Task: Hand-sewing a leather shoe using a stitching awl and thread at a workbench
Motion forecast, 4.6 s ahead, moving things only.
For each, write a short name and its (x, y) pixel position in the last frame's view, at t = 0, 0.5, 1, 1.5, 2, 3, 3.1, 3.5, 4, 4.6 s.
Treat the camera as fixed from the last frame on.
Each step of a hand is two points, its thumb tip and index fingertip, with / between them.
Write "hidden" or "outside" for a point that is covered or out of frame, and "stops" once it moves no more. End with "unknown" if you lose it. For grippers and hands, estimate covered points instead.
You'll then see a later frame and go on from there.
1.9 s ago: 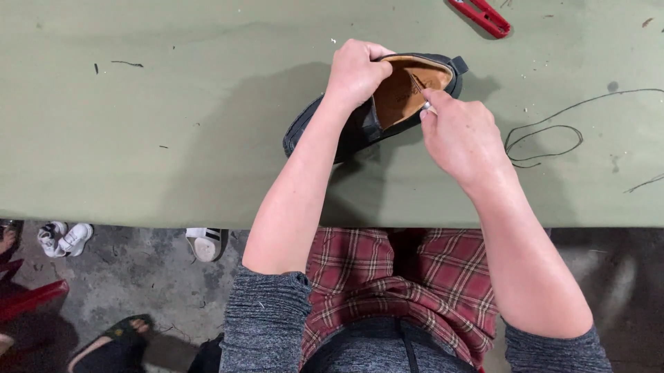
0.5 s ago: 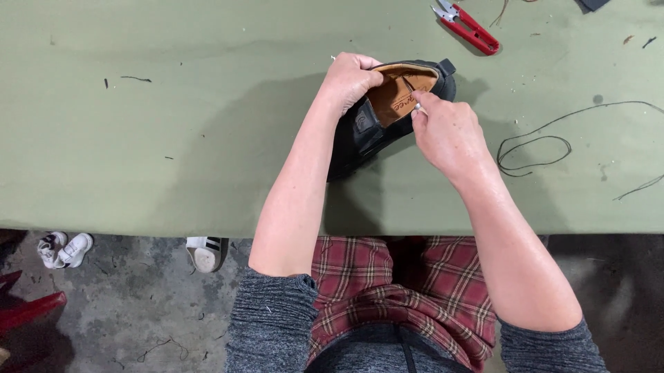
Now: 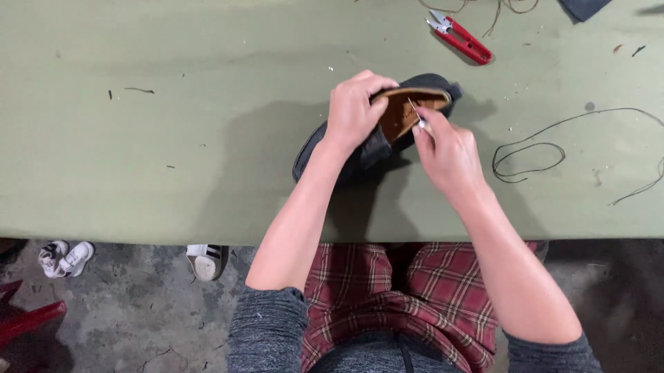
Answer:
black leather shoe: (373, 140) (405, 154) (406, 155) (405, 155) (404, 154) (402, 158) (401, 158) (399, 151) (387, 165) (385, 161)
wooden-handled stitching awl: (423, 124) (445, 186) (444, 189) (443, 184) (439, 178) (452, 185) (450, 182) (444, 169) (435, 148) hidden
left hand: (380, 99)/(397, 89) (416, 150)/(424, 151) (406, 154)/(420, 160) (401, 150)/(417, 156) (400, 148)/(416, 150) (412, 157)/(426, 156) (410, 155)/(425, 155) (399, 141)/(421, 137) (400, 130)/(408, 122) (398, 122)/(397, 118)
right hand: (420, 130)/(419, 111) (438, 181)/(441, 174) (428, 181)/(437, 176) (433, 172)/(439, 166) (428, 176)/(426, 166) (435, 170)/(437, 177) (435, 178)/(428, 183) (430, 162)/(434, 152) (425, 146)/(430, 137) (433, 145)/(432, 141)

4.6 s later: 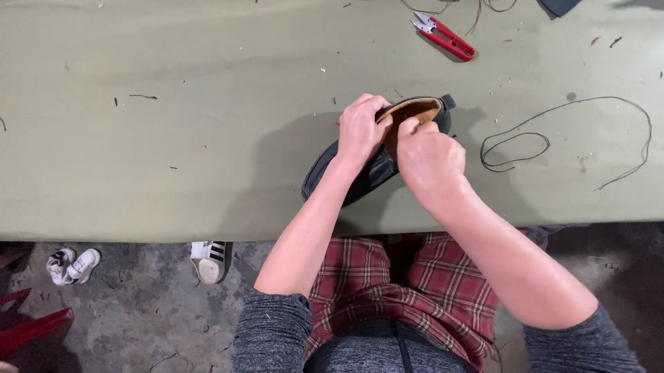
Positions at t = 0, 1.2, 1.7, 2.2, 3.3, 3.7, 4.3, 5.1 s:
black leather shoe: (378, 155) (381, 155) (391, 144) (391, 131) (393, 125) (388, 129) (388, 134) (384, 137)
wooden-handled stitching awl: hidden hidden (435, 149) (435, 161) (427, 151) (427, 174) stops
long black thread: (508, 131) (508, 131) (508, 131) (508, 131) (508, 131) (508, 131) (514, 127) (555, 112)
left hand: (388, 117)/(388, 114) (392, 115)/(387, 119) (408, 116)/(410, 116) (422, 122)/(419, 118) (414, 107)/(416, 104) (396, 121)/(415, 117) (396, 130)/(419, 126) (426, 134)/(426, 115)
right hand: (421, 137)/(420, 133) (410, 120)/(405, 120) (433, 144)/(433, 136) (430, 156)/(422, 167) (427, 168)/(431, 153) (503, 171)/(506, 157) (505, 162)/(504, 168) (463, 119)/(460, 107)

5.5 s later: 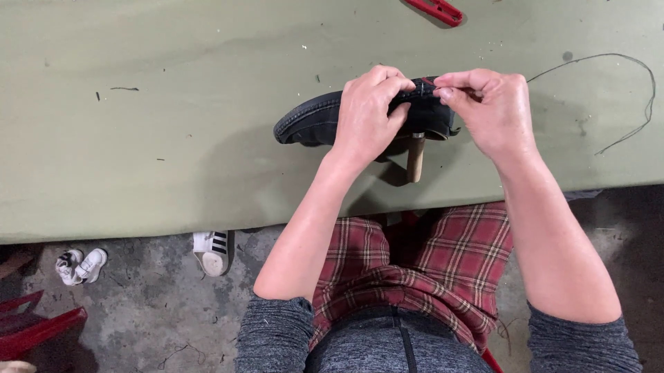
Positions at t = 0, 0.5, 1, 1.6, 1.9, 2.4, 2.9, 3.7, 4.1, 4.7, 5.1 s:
long black thread: (533, 79) (538, 75) (527, 83) (521, 85) (522, 85) (524, 83) (524, 83) (520, 85) (522, 83) (538, 73) (530, 77)
left hand: (403, 103)/(410, 88) (399, 97)/(411, 80) (397, 84)/(417, 68) (411, 84)/(414, 81) (411, 79)/(410, 85) (409, 88)/(414, 66) (410, 79)/(414, 79) (400, 85)/(406, 90) (393, 86)/(401, 93) (399, 85)/(407, 91) (403, 88)/(408, 94)
right hand: (442, 92)/(435, 82) (454, 84)/(447, 80) (436, 79)/(431, 77) (434, 83)/(427, 81) (434, 84)/(428, 81) (435, 76)/(432, 78) (428, 81)/(428, 81) (431, 74)/(433, 81) (432, 76)/(434, 83) (446, 87)/(444, 91) (429, 82)/(428, 86)

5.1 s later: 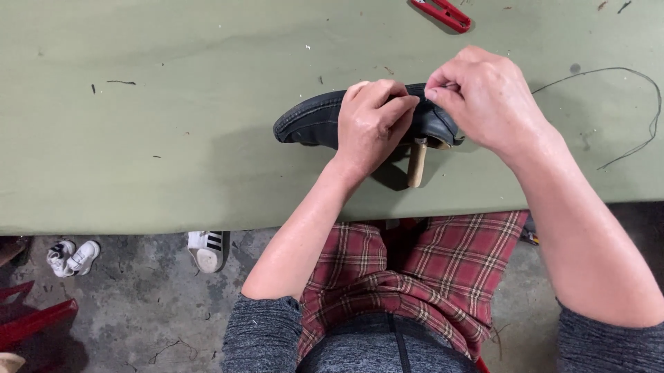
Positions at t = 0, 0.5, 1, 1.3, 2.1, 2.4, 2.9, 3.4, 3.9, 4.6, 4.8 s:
long black thread: (537, 90) (482, 139) (477, 125) (477, 126) (539, 89) (528, 95) (514, 104) (466, 146) (476, 128) (473, 125) (474, 120)
right hand: (435, 89)/(433, 94) (426, 82)/(422, 98) (425, 76)/(429, 83) (442, 78)/(449, 85) (445, 108)/(444, 110) (440, 118)/(439, 120) (437, 124)/(434, 127) (432, 90)/(435, 89) (459, 75)/(454, 85) (431, 82)/(426, 94) (433, 79)/(433, 87)

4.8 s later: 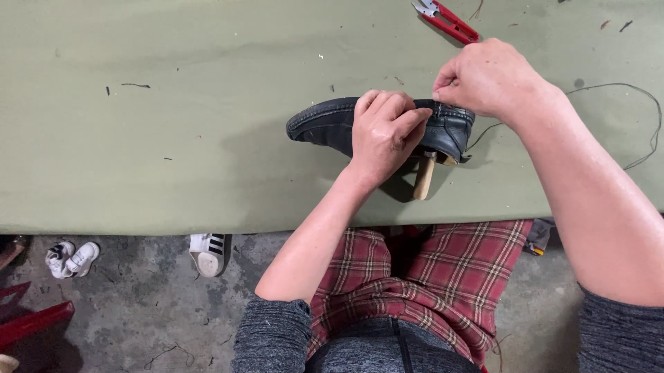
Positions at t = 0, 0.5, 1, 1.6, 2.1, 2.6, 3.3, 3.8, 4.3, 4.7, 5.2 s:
long black thread: (483, 131) (484, 133) (480, 137) (459, 147) (481, 135) (484, 132) (468, 146) (475, 142) (482, 133) (486, 131) (529, 110)
right hand: (444, 89)/(443, 98) (457, 96)/(455, 106) (473, 101)/(475, 109) (436, 95)/(438, 99) (434, 81)/(435, 91) (467, 90)/(472, 94) (440, 98)/(444, 106) (448, 95)/(450, 116) (438, 86)/(439, 101) (453, 87)/(464, 99) (454, 119)/(455, 122)

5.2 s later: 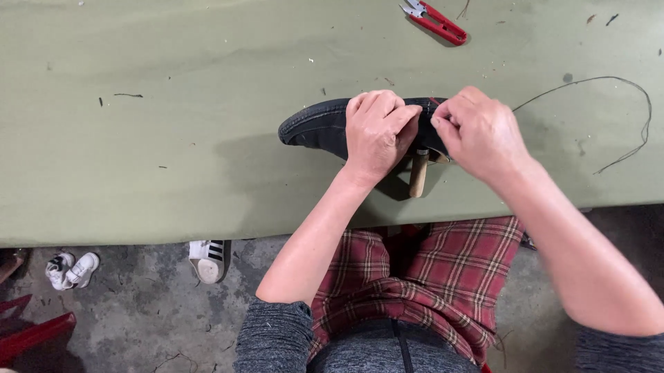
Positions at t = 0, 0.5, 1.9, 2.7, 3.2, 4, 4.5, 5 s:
black leather shoe: (371, 128) (371, 126) (372, 125) (372, 125) (372, 126) (371, 126) (366, 129) (345, 131)
long black thread: (518, 107) (505, 115) (509, 112) (486, 128) (486, 131) (477, 130) (510, 116) (480, 132)
left hand: (412, 108)/(414, 115) (413, 109)/(413, 112) (426, 104)/(431, 105) (412, 109)/(421, 93) (422, 118)/(419, 113) (417, 107)/(422, 99) (413, 104)/(415, 109) (384, 104)/(390, 108)
right hand: (445, 118)/(446, 121) (437, 122)/(438, 125) (440, 123)/(440, 123) (396, 168)/(395, 149) (397, 173)/(394, 167) (482, 139)/(478, 139) (433, 112)/(432, 93) (407, 99)/(405, 99)

